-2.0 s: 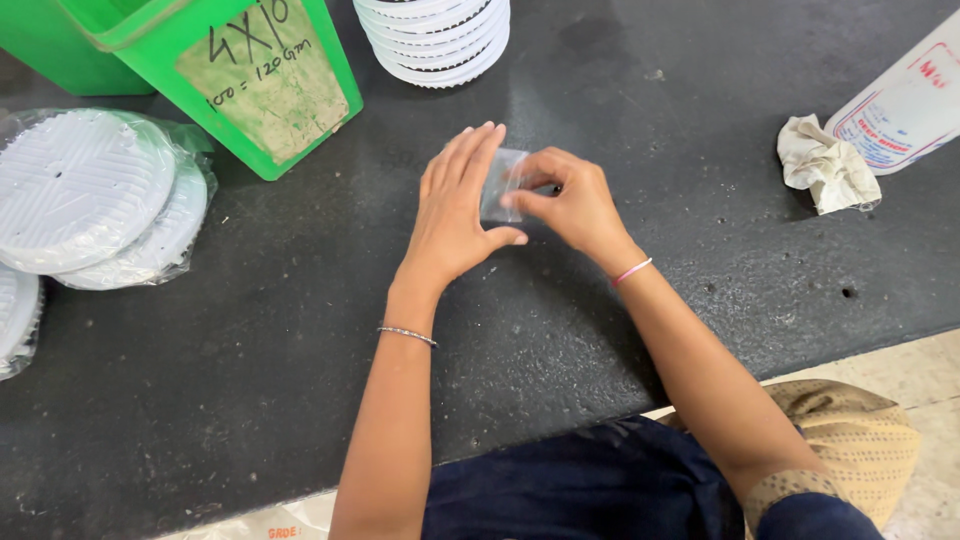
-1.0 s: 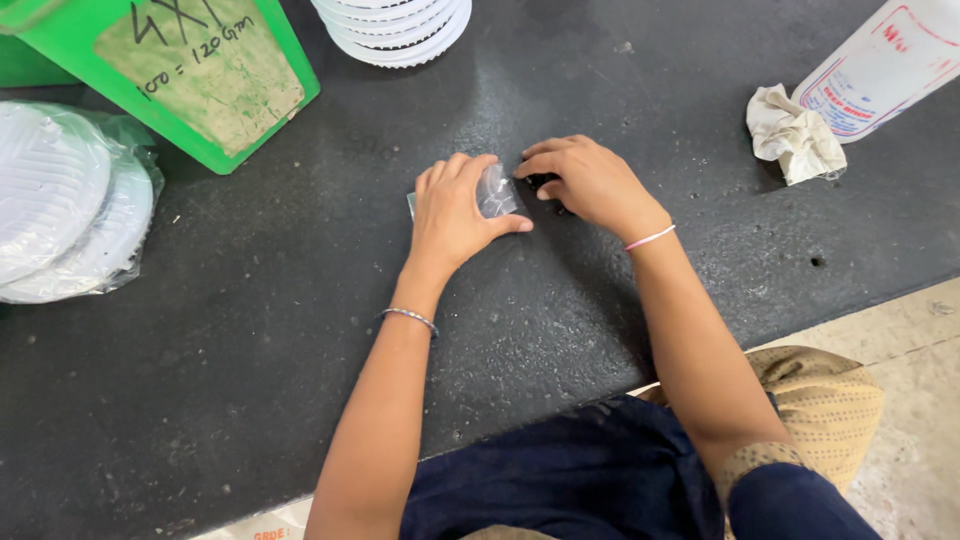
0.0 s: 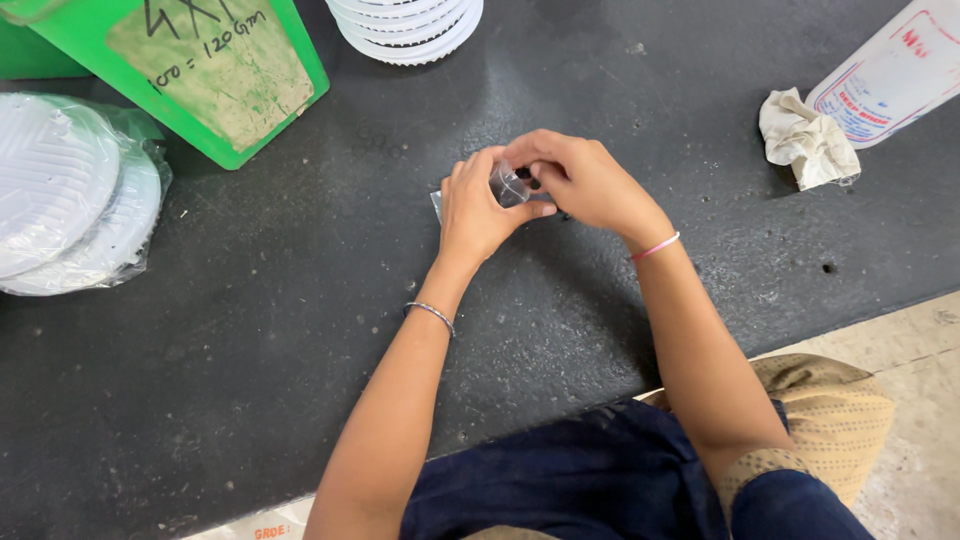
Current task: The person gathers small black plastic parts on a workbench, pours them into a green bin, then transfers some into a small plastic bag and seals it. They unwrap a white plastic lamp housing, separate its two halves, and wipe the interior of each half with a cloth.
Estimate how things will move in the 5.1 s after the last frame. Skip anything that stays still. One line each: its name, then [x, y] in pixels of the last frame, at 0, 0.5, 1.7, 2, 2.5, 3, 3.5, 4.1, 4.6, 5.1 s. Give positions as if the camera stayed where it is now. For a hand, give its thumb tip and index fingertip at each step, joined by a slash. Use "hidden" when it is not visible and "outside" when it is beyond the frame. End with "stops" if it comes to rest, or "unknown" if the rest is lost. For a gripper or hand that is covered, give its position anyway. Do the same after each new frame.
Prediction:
small clear plastic bag: [506, 187] [494, 180] [505, 188] [510, 187] [504, 186] [480, 174] [506, 187] stops
small pile of black plastic parts: [537, 186] [567, 195] [570, 192] [568, 191] [531, 188] [574, 196] [574, 196] [569, 191] [566, 200] [551, 199]
left hand: [551, 210]/[511, 159] [538, 201]/[505, 154] [540, 216]/[510, 153] [545, 214]/[514, 152] [550, 206]/[516, 151] [531, 187]/[495, 138] [538, 220]/[513, 148] [541, 225]/[512, 143] [545, 216]/[513, 148] [545, 212]/[512, 145]
right hand: [536, 168]/[507, 153] [551, 133]/[542, 116] [560, 198]/[549, 179] [546, 189]/[539, 171] [532, 169]/[505, 156] [557, 149]/[553, 136] [584, 197]/[575, 156] [554, 200]/[546, 182] [531, 181]/[524, 165] [522, 170]/[507, 161]

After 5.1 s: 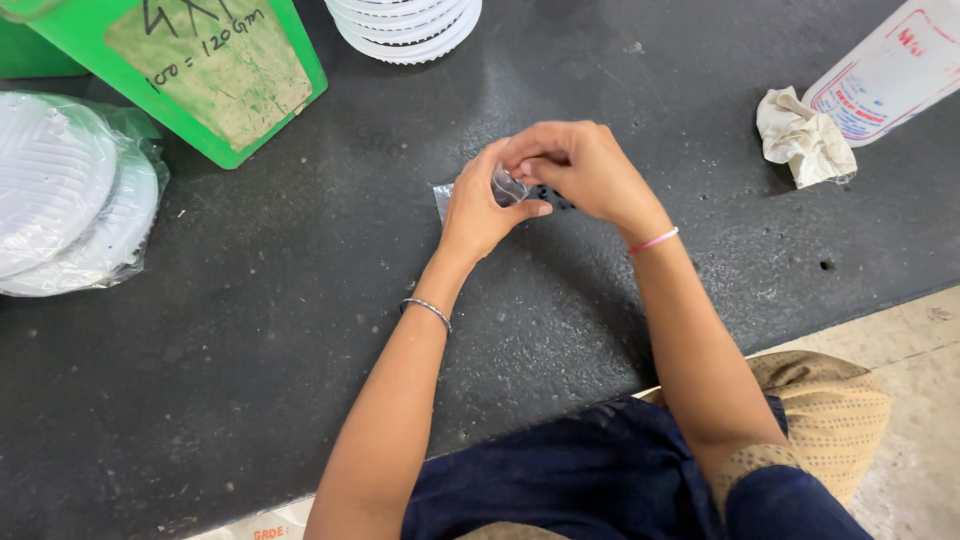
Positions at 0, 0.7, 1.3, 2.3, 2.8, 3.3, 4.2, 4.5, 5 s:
small pile of black plastic parts: [554, 197] [557, 183] [573, 191] [552, 175] [543, 167] [573, 208] stops
left hand: [547, 209]/[515, 143] [534, 217]/[504, 141] [539, 219]/[510, 144] [551, 208]/[522, 142] [544, 202]/[509, 132] [546, 232]/[524, 149] stops
right hand: [525, 167]/[510, 158] [546, 209]/[535, 189] [559, 203]/[544, 186] [520, 175]/[507, 159] [536, 179]/[529, 155] [580, 231]/[550, 183] [553, 176]/[549, 165] [532, 169]/[526, 160] [581, 229]/[570, 221]

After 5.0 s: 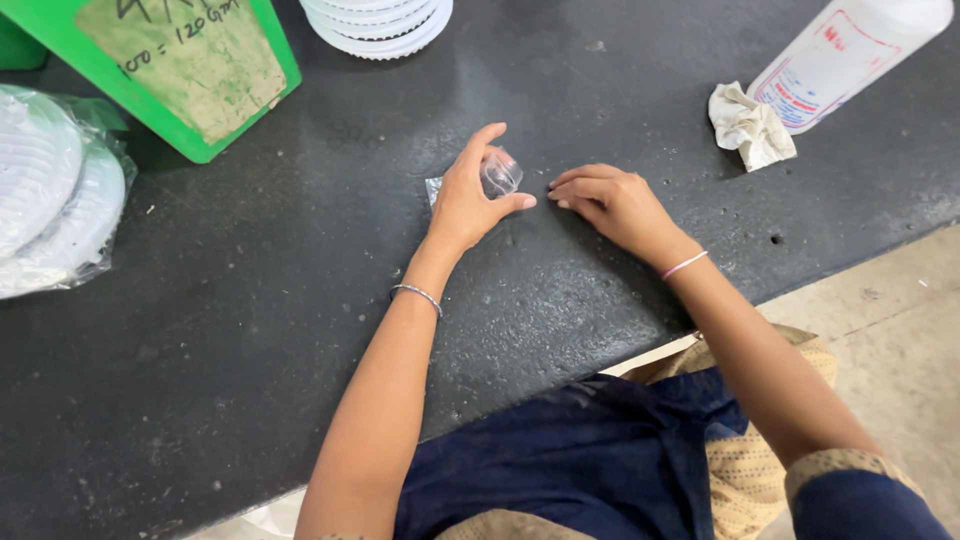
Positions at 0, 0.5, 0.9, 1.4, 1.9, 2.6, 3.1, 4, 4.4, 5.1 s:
small clear plastic bag: [498, 175] [498, 179] [500, 175] [501, 178] [499, 177] [498, 176] [476, 163] [455, 151] [451, 160] [462, 153]
small pile of black plastic parts: [561, 186] [563, 182] [565, 179] [554, 170] [551, 175] [503, 170] [483, 170] [443, 170] [444, 177] [456, 168]
left hand: [531, 205]/[500, 126] [530, 207]/[498, 129] [532, 207]/[501, 126] [532, 208]/[501, 127] [532, 205]/[499, 124] [532, 205]/[497, 126] [521, 183]/[477, 104] [449, 122]/[443, 124] [445, 122]/[440, 121] [455, 118]/[448, 115]
right hand: [567, 205]/[556, 197] [578, 208]/[566, 195] [561, 192]/[559, 175] [556, 169]/[554, 162] [544, 145]/[529, 134] [523, 163]/[511, 148] [496, 172]/[492, 156] [486, 142]/[485, 93] [465, 134]/[468, 121] [472, 134]/[479, 118]

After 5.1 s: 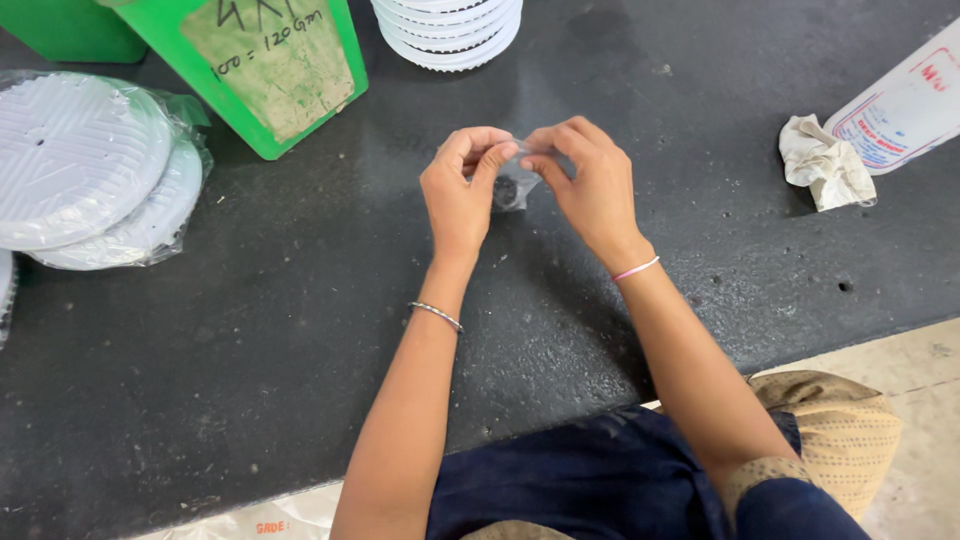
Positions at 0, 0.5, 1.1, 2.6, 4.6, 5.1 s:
small clear plastic bag: [513, 177] [520, 182] [530, 184] [530, 182] [780, 168] outside
small pile of black plastic parts: [506, 192] [511, 196] [521, 192] [523, 194] [742, 162] outside
right hand: [525, 159]/[534, 144] [534, 158]/[541, 146] [538, 156]/[538, 150] [540, 162]/[546, 149] [827, 191]/[806, 177] outside

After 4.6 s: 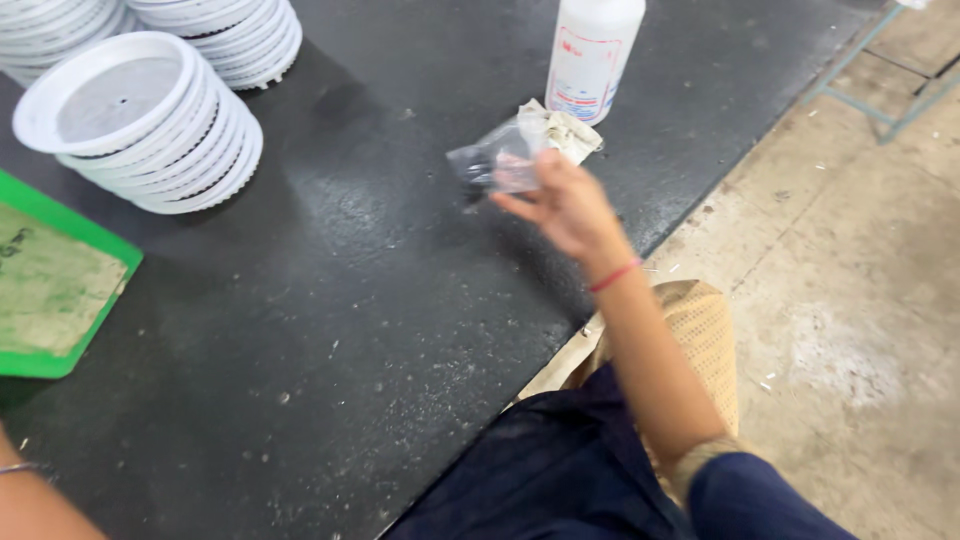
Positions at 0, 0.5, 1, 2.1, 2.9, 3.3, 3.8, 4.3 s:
small clear plastic bag: [498, 159] [744, 10] [702, 56] stops
green plastic bin labelled 4x10: [51, 282] [51, 282] outside [211, 271] [202, 288] [195, 275] [221, 192] [282, 179]
small pile of black plastic parts: [474, 166] [708, 14] [699, 48] stops
right hand: [544, 158]/[527, 154] [782, 3]/[752, 2] [689, 93]/[699, 79] [683, 71]/[672, 69] [338, 199]/[314, 231] [276, 224]/[254, 216] [329, 191]/[299, 170] [392, 169]/[361, 149]

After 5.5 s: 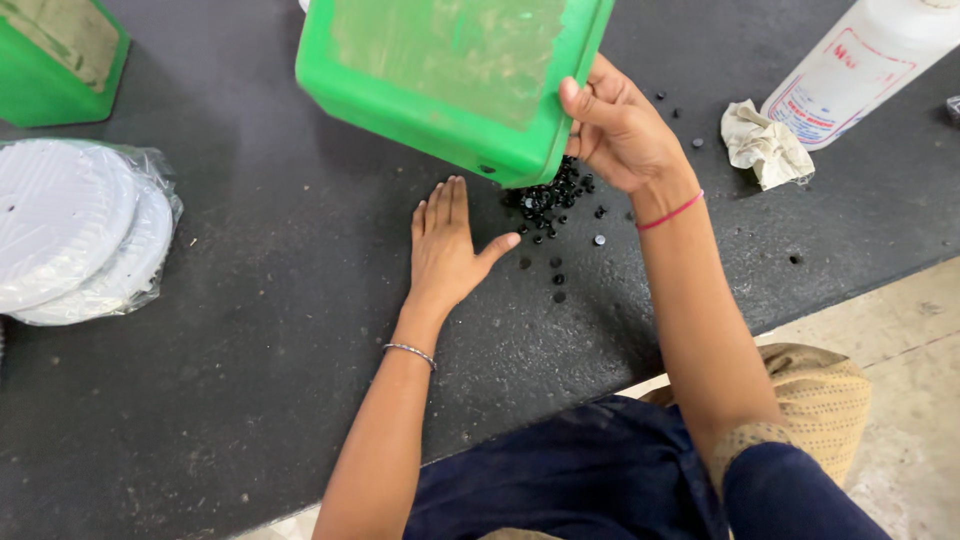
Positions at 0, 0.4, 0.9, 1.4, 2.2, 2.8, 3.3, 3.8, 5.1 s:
green plastic bin labelled 4x10: [450, 72] [372, 106] [303, 116] [258, 111] [250, 109] stops
large pile of black plastic parts: [552, 195] [552, 195] [552, 195] [552, 195] [529, 182] [537, 184] [534, 186] [537, 184] [552, 165]
left hand: [517, 237]/[454, 179] [517, 236]/[452, 181] [506, 231]/[453, 179] [417, 196]/[395, 179] [428, 197]/[395, 162] [429, 206]/[401, 171] [429, 209]/[401, 174] [435, 208]/[405, 172] [413, 190]/[388, 163]
right hand: [565, 82]/[539, 55] [464, 115]/[438, 84] [295, 147]/[254, 121] [207, 96]/[165, 39] [503, 117]/[509, 117] [596, 168]/[593, 145] [760, 171]/[743, 155] [552, 226]/[597, 169] [467, 193]/[486, 181]

